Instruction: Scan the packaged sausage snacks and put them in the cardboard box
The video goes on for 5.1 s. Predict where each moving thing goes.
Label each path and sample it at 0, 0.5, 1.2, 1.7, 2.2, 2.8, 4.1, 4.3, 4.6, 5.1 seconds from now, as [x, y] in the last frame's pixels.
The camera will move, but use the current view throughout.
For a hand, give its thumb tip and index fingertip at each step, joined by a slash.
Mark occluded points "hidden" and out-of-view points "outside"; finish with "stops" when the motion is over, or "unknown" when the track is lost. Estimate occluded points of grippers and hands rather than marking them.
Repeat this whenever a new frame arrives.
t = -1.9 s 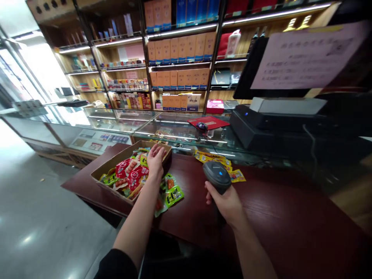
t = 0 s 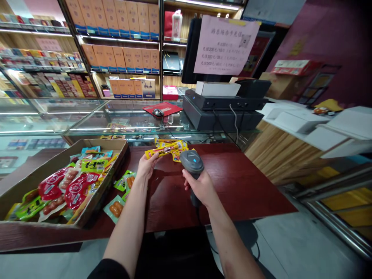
gray handheld barcode scanner: [192, 163] [184, 174] [175, 185] [174, 187] [176, 185] [179, 180] [209, 169] [208, 170] [203, 171] [187, 160]
long yellow sausage packet: [158, 152] [154, 160] [155, 159] [154, 157] [154, 158] [151, 156] hidden hidden hidden hidden
small yellow snack packet: [177, 156] [177, 156] [177, 156] [177, 156] [177, 156] [177, 156] [177, 156] [181, 157] [177, 156] [168, 147]
left hand: [159, 153]/[157, 150] [154, 150]/[153, 150] [156, 152]/[154, 147] [155, 151]/[153, 146] [156, 150]/[153, 146] [153, 147]/[148, 143] [178, 157]/[173, 152] [180, 157]/[174, 151] [177, 157]/[173, 152] [172, 149]/[167, 150]
right hand: [182, 170]/[185, 174] [177, 184]/[180, 185] [170, 196]/[173, 197] [170, 198]/[173, 198] [171, 197]/[174, 196] [172, 190]/[175, 188] [201, 176]/[202, 178] [201, 177]/[202, 179] [195, 178]/[196, 180] [179, 168]/[182, 172]

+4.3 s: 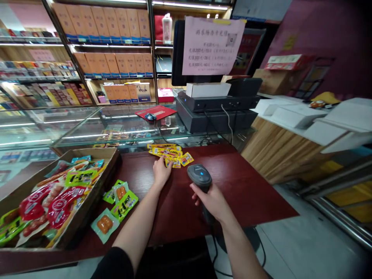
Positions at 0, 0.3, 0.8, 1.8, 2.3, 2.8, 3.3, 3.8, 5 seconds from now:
gray handheld barcode scanner: [199, 176] [194, 178] [175, 168] [170, 165] [172, 166] [153, 168] [186, 166] [208, 169] [154, 156]
small yellow snack packet: [174, 163] [169, 162] [158, 153] [162, 155] [144, 147] [106, 156] [61, 166] stops
small yellow snack packet: [186, 159] [186, 159] [186, 159] [186, 159] [186, 159] [186, 159] [185, 159] [185, 160] [143, 146]
left hand: [172, 163]/[166, 156] [169, 163]/[165, 157] [162, 155]/[157, 156] [164, 157]/[162, 155] [144, 151]/[141, 150] [62, 154]/[53, 155] [150, 150]/[145, 148] [183, 162]/[181, 155] [146, 151]/[142, 149]
right hand: [191, 184]/[194, 186] [185, 186]/[188, 188] [165, 177]/[170, 181] [161, 174]/[166, 178] [160, 176]/[166, 180] [143, 179]/[150, 181] [175, 175]/[179, 179] [199, 176]/[201, 181] [151, 165]/[153, 163]

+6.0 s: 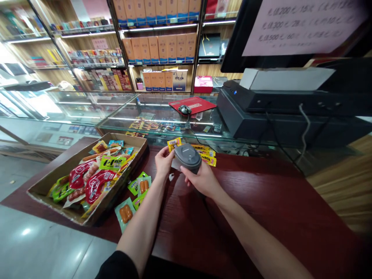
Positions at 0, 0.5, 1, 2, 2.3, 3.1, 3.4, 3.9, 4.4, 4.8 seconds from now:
gray handheld barcode scanner: [188, 157] [191, 157] [201, 150] [218, 146] [209, 151] [206, 150] [207, 150] [207, 151] [209, 150] [207, 153]
small yellow snack packet: [174, 144] [96, 151] hidden hidden hidden hidden hidden hidden hidden hidden
long yellow sausage packet: hidden hidden hidden [190, 154] [185, 145] [187, 149] [186, 150] [187, 151] [182, 152] [121, 150]
left hand: [177, 150]/[173, 146] [122, 144]/[119, 140] [107, 142]/[103, 140] [192, 157]/[184, 157] [184, 145]/[180, 147] [192, 144]/[186, 141] [191, 145]/[185, 141] [191, 145]/[186, 141] [186, 143]/[179, 140] [126, 137]/[119, 132]
right hand: [181, 168]/[185, 168] [180, 168]/[185, 169] [189, 161]/[192, 165] [209, 157]/[212, 161] [203, 163]/[206, 165] [198, 163]/[202, 167] [198, 163]/[203, 168] [198, 163]/[201, 165] [198, 163]/[202, 168] [195, 168]/[200, 171]

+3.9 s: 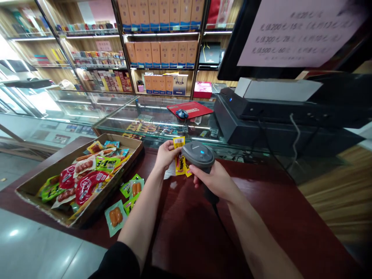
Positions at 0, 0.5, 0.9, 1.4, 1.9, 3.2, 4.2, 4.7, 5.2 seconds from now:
gray handheld barcode scanner: [198, 155] [200, 155] [197, 158] [201, 156] [217, 150] [189, 158] [191, 158] [185, 164] [181, 167]
long yellow sausage packet: [180, 154] [175, 155] [114, 150] [56, 179] stops
long yellow sausage packet: [188, 171] [188, 171] [188, 171] [188, 171] [185, 168] [172, 153] [172, 154] [145, 146] [80, 169]
left hand: [185, 148]/[180, 144] [179, 146]/[173, 143] [118, 138]/[112, 133] [75, 138]/[68, 131] [183, 162]/[175, 159] [178, 159]/[172, 154] [177, 159]/[172, 154] [149, 150]/[143, 147] [76, 143]/[70, 140]
right hand: [189, 167]/[192, 169] [189, 167]/[193, 171] [184, 172]/[190, 175] [187, 169]/[193, 171] [204, 163]/[207, 168] [181, 171]/[185, 175] [182, 172]/[185, 175] [175, 178]/[181, 179] [171, 182]/[179, 183]

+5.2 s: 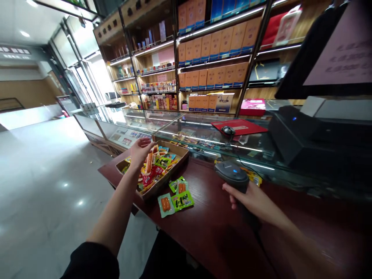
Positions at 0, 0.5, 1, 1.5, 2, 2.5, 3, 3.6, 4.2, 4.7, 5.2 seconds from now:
gray handheld barcode scanner: [232, 174] [280, 164] [299, 163] [276, 165] [243, 168] [243, 168] [244, 170] [241, 170] [242, 169] [286, 161] [306, 160]
long yellow sausage packet: hidden [246, 172] [257, 176] [246, 178] [222, 166] [223, 166] [223, 165] [202, 153] hidden hidden hidden
long yellow sausage packet: hidden [245, 164] [245, 164] [245, 164] [245, 164] [245, 164] [245, 164] [245, 164] [245, 164] [245, 164] [237, 165]
left hand: [156, 143]/[151, 140] [225, 168]/[223, 164] [242, 177]/[241, 175] [232, 183]/[230, 181] [222, 171]/[217, 165] [223, 172]/[219, 165] [223, 171]/[218, 165] [204, 157]/[198, 151] [164, 137]/[161, 131] [230, 170]/[233, 164] [238, 179]/[233, 173]
right hand: [222, 184]/[228, 189] [268, 175]/[270, 181] [286, 175]/[289, 187] [265, 176]/[270, 185] [237, 180]/[241, 184] [233, 177]/[238, 185] [232, 177]/[235, 183] [229, 179]/[235, 186] [231, 178]/[236, 185] [269, 168]/[269, 177] [287, 165]/[284, 177]

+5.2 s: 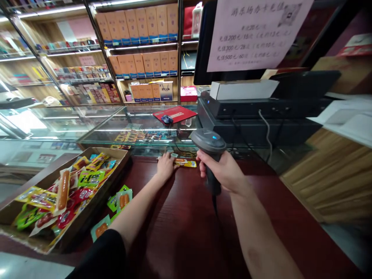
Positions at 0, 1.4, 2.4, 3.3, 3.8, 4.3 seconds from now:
gray handheld barcode scanner: [208, 142] [178, 156] [167, 164] [163, 168] [159, 172] [156, 175]
long yellow sausage packet: [169, 157] [141, 160] [143, 162] [143, 167] [86, 165] [17, 214]
left hand: [179, 166]/[175, 160] [148, 161]/[148, 160] [154, 166]/[155, 159] [152, 169]/[153, 162] [113, 161]/[112, 155] [67, 169]/[67, 162]
right hand: [197, 151]/[198, 161] [169, 167]/[174, 169] [157, 178]/[163, 179] [153, 182]/[160, 183] [145, 190]/[155, 188] [142, 191]/[153, 190]

